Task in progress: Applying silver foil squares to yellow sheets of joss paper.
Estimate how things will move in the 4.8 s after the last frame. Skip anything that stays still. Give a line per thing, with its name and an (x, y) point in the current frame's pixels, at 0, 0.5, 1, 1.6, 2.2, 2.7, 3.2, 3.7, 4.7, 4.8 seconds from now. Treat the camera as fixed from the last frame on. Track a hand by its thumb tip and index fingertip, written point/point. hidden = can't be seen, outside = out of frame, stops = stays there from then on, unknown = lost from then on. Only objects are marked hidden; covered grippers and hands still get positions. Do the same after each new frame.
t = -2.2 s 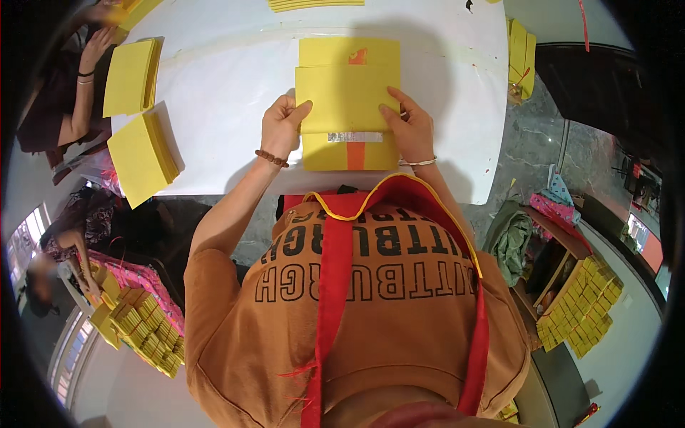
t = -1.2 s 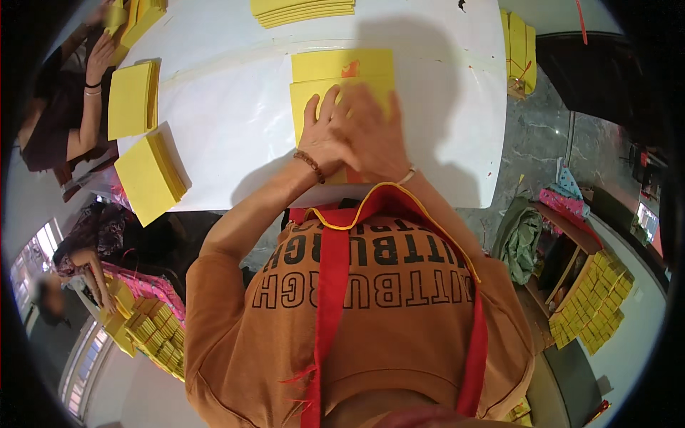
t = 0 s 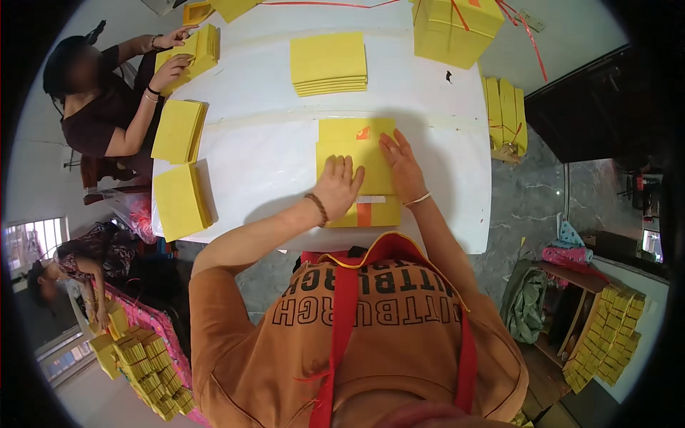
bunch of yellow joss paper sheets: (354, 168) (327, 47) (327, 67) (331, 69) (331, 59) stops
left hand: (351, 192)/(361, 166) (315, 71)/(328, 48) (326, 87)/(334, 68) (322, 74)/(326, 59) (321, 74)/(319, 60) (344, 224)/(354, 205) (344, 207)/(340, 206) (338, 199)/(336, 200) (346, 216)/(355, 207) (342, 206)/(348, 196)
right hand: (389, 153)/(387, 132) (424, 112)/(415, 106) (354, 71)/(357, 68) (354, 79)/(359, 71) (391, 139)/(391, 126) (385, 195)/(384, 186) (396, 183)/(385, 187) (398, 183)/(388, 180) (391, 197)/(386, 179) (391, 196)/(387, 176)

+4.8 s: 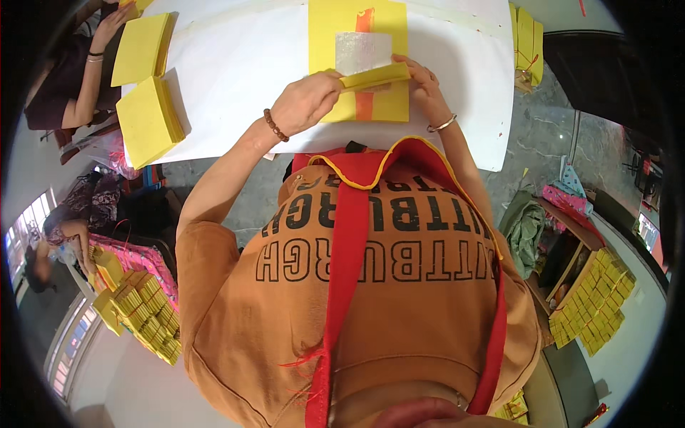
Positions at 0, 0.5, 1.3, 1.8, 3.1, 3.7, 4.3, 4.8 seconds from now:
bunch of yellow joss paper sheets: (359, 59) (360, 61) (363, 61) (361, 60) (360, 60) (357, 57) outside outside
left hand: (336, 97)/(344, 86) (320, 87)/(325, 61) (320, 71)/(316, 80) (317, 63)/(316, 73) (361, 65)/(364, 38) (358, 92)/(364, 49) outside outside
right hand: (397, 91)/(393, 67) (399, 89)/(393, 73) (400, 78)/(398, 71) (399, 64)/(402, 58) (349, 82)/(356, 47) (383, 60)/(381, 32) (429, 9)/(424, 9) outside

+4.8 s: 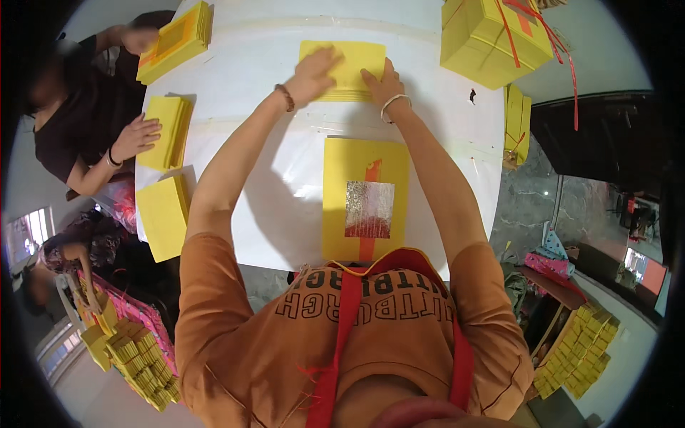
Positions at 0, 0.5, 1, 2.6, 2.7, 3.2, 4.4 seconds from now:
bunch of yellow joss paper sheets: (342, 65) (344, 61) (357, 44) (343, 42) stops
stack of folded yellow joss paper: (342, 92) (342, 92) (355, 72) (344, 68) (343, 67) (339, 71) (339, 71)
stack of silver-foiled yellow sheets: (365, 200) (365, 200) (365, 200) (365, 200) (365, 200) (365, 200) (355, 188)
left hand: (331, 81)/(332, 54) (328, 62)/(315, 72) (328, 78)/(308, 40) (322, 50)/(297, 49) (321, 48)/(298, 32) (361, 68)/(361, 44) (325, 208)/(307, 184)
right hand: (362, 73)/(384, 61) (365, 73)/(381, 62) (375, 88)/(414, 50) (369, 65)/(377, 43) (363, 69)/(361, 55) (405, 65)/(400, 56) (388, 202)/(398, 175)

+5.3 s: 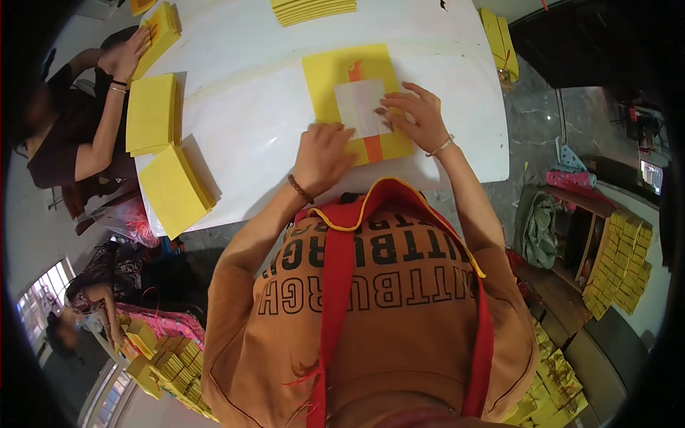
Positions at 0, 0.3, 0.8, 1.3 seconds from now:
left hand: (344, 151)/(344, 124) (356, 166)/(361, 141) (355, 163)/(359, 142) (350, 160)/(364, 143)
right hand: (395, 114)/(391, 97) (389, 119)/(387, 114) (422, 93)/(409, 76) (420, 95)/(403, 78)

